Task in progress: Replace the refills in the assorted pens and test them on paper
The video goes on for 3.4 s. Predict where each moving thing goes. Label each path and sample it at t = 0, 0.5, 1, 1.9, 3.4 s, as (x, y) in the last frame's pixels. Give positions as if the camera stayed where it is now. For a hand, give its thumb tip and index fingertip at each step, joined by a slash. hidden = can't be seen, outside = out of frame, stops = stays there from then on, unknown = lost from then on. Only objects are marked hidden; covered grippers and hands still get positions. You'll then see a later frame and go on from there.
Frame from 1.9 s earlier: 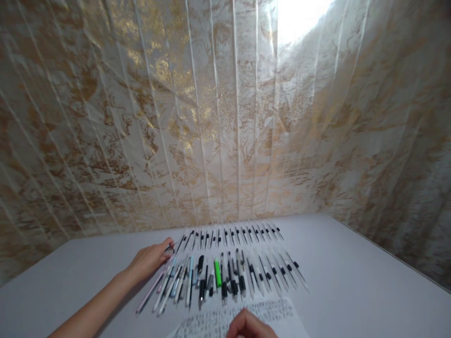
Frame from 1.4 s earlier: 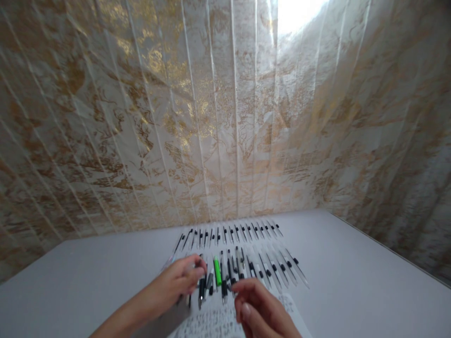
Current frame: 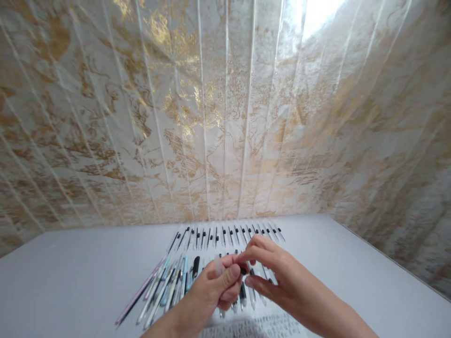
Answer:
clear pen barrel: (219, 269) (231, 274) (233, 277) (231, 285) (226, 277)
black pen end cap: (243, 269) (245, 257) (238, 267) hidden hidden
left hand: (241, 262)/(245, 274) (251, 270)/(248, 275) (254, 273)/(250, 285) (234, 286)/(240, 293) (219, 278)/(227, 279)
right hand: (246, 276)/(237, 271) (243, 261)/(242, 263) (238, 269)/(231, 270) (234, 275)/(249, 301) (231, 268)/(246, 290)

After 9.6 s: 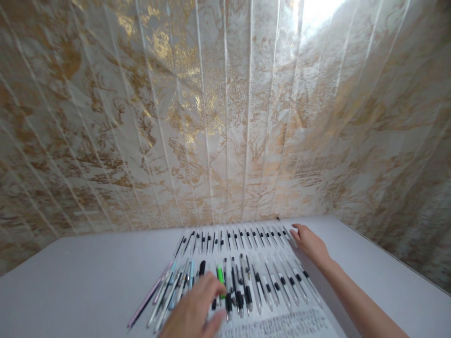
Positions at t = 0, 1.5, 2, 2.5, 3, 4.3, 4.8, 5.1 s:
clear pen barrel: hidden hidden (176, 227) (177, 226) (179, 233) (233, 308) (234, 325) (235, 337)
black ink refill: (179, 246) (179, 246) (179, 246) hidden hidden (238, 302) (261, 289) (257, 304)
black pen end cap: (185, 240) (185, 240) (185, 240) (185, 240) hidden (247, 329) hidden hidden
right hand: (293, 230)/(292, 227) (299, 229)/(293, 224) (298, 230)/(291, 225) (303, 230)/(295, 224) (301, 232)/(292, 226) (232, 290)/(233, 288) (279, 241)/(274, 229) (268, 253)/(262, 241)

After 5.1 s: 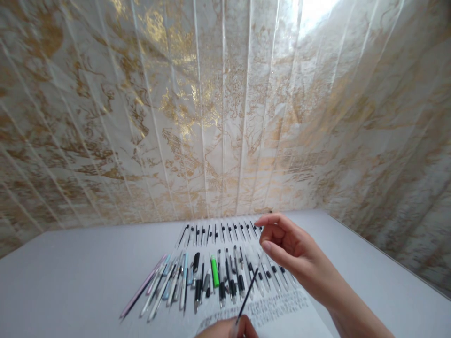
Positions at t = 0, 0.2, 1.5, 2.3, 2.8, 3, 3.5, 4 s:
clear pen barrel: (228, 321) (229, 327) (228, 302) (222, 296) (220, 293) stops
black ink refill: (250, 289) (239, 301) hidden hidden hidden hidden hidden hidden
black pen end cap: hidden hidden (236, 296) (232, 291) (230, 287) (229, 286) hidden hidden
right hand: (262, 241)/(256, 230) (252, 261)/(247, 248) (246, 304)/(221, 300) (220, 289)/(234, 300) (225, 284)/(235, 305) (222, 287)/(234, 300) (225, 280)/(236, 304) (224, 280)/(236, 297)

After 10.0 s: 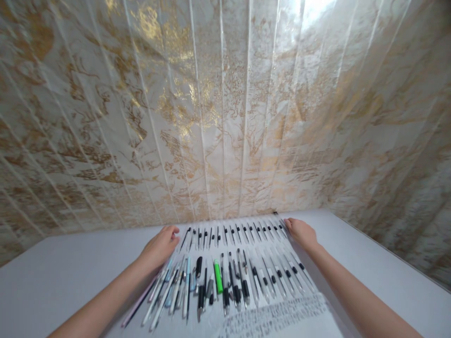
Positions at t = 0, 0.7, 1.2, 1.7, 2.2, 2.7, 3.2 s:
black ink refill: (185, 238) hidden hidden hidden hidden (234, 319) (278, 259)
clear pen barrel: hidden hidden (182, 220) (180, 219) (188, 221) (239, 273) (250, 300)
black pen end cap: (190, 229) hidden hidden hidden hidden (253, 288) (260, 314)
left hand: (178, 236)/(180, 234) (189, 231)/(186, 226) (184, 231)/(182, 226) (186, 227)/(183, 224) (195, 225)/(193, 224) (258, 288)/(258, 293) (264, 319)/(257, 319)
right hand: (283, 225)/(287, 226) (295, 227)/(290, 219) (306, 233)/(295, 219) (313, 234)/(298, 219) (304, 239)/(289, 227) (246, 265)/(249, 273) (303, 224)/(305, 241)

